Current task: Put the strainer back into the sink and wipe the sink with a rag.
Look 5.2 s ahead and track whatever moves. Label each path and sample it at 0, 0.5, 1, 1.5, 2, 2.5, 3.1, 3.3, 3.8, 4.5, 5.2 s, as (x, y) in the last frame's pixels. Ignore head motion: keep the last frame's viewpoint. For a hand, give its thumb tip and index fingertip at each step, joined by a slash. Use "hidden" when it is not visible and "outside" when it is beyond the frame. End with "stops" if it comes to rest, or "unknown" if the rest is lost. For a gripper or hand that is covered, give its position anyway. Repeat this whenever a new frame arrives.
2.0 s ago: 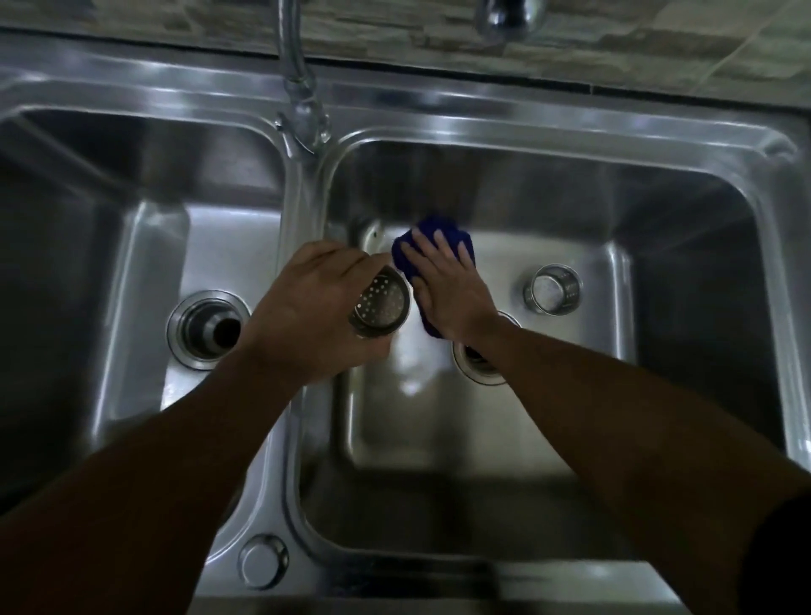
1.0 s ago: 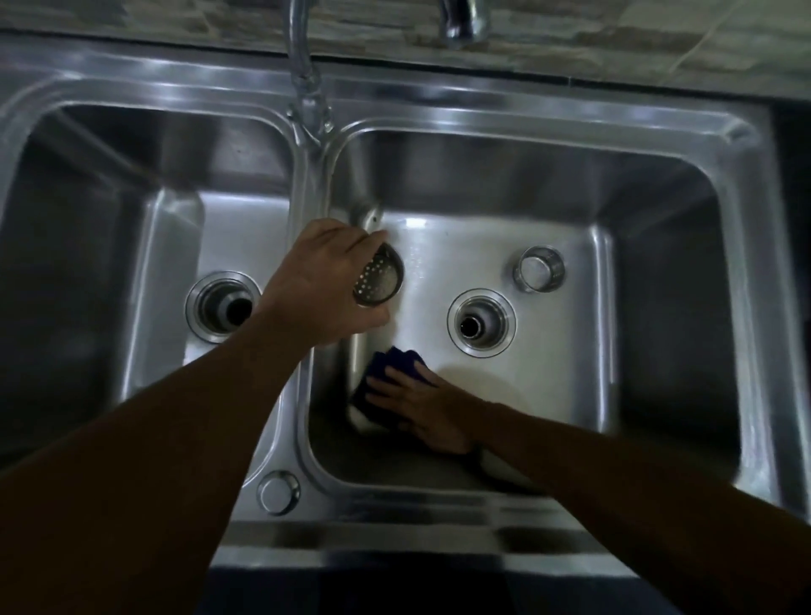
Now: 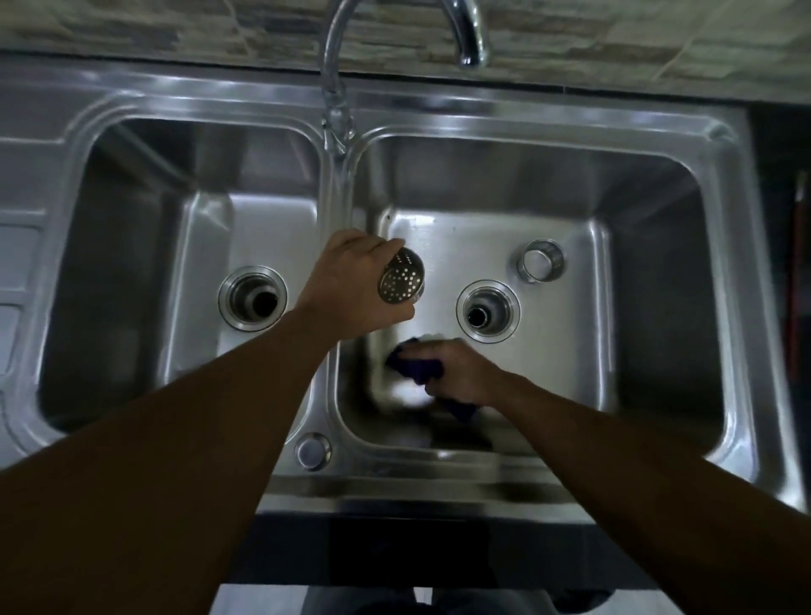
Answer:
blue rag: (424, 373) (445, 348) (491, 363) (480, 388) (492, 399) (510, 385) (623, 393) (712, 409) outside outside outside
perforated metal strainer cup: (400, 276) (419, 278) (438, 285) (453, 261) stops
left hand: (410, 308)/(397, 245) (435, 314)/(428, 256) (452, 312)/(437, 268) (465, 282)/(446, 233) (473, 351)/(481, 309) (503, 389)/(495, 380) (648, 392)/(653, 393) (734, 390)/(736, 396) outside outside (573, 347)/(573, 288)
right hand: (430, 387)/(400, 358) (449, 292)/(425, 303) (494, 319)/(478, 323) (470, 351)/(460, 343) (463, 375)/(474, 352) (523, 419)/(516, 387) (696, 459)/(668, 406) (808, 457)/(795, 437) outside outside (703, 412)/(718, 343)

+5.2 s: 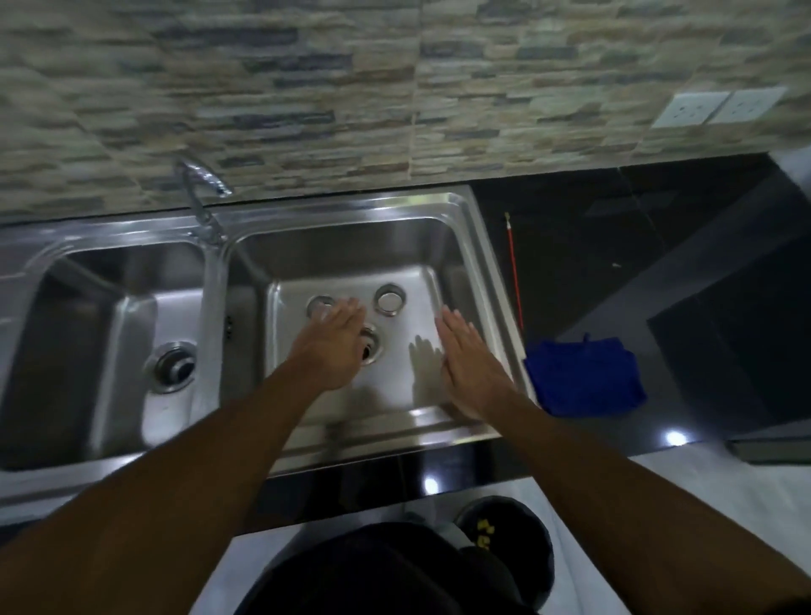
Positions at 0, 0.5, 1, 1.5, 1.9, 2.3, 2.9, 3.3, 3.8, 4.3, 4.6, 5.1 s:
perforated metal strainer cup: (321, 308) (321, 308) (321, 308) (321, 308) (321, 308) (321, 308) (321, 308) (315, 314) (272, 315) (141, 322) (149, 351) (156, 367)
perforated metal strainer cup: (390, 299) (390, 299) (390, 299) (386, 302) (365, 325) (357, 343) stops
left hand: (361, 333)/(361, 300) (233, 322)/(230, 296) (247, 307)/(236, 281) (250, 307)/(235, 283) (252, 307)/(234, 281) (253, 306)/(234, 280) (254, 309)/(234, 280) (247, 306)/(234, 279) (190, 310)/(193, 286) (31, 350)/(21, 326) (27, 374)/(6, 341) (10, 365)/(2, 341)
right hand: (449, 358)/(443, 313) (350, 330)/(358, 295) (372, 308)/(377, 282) (374, 312)/(380, 277) (352, 335)/(354, 304) (344, 354)/(353, 320) (346, 349)/(348, 317) (313, 331)/(313, 293) (263, 336)/(267, 288) (136, 346)/(128, 292) (147, 375)/(132, 330) (155, 389)/(142, 347)

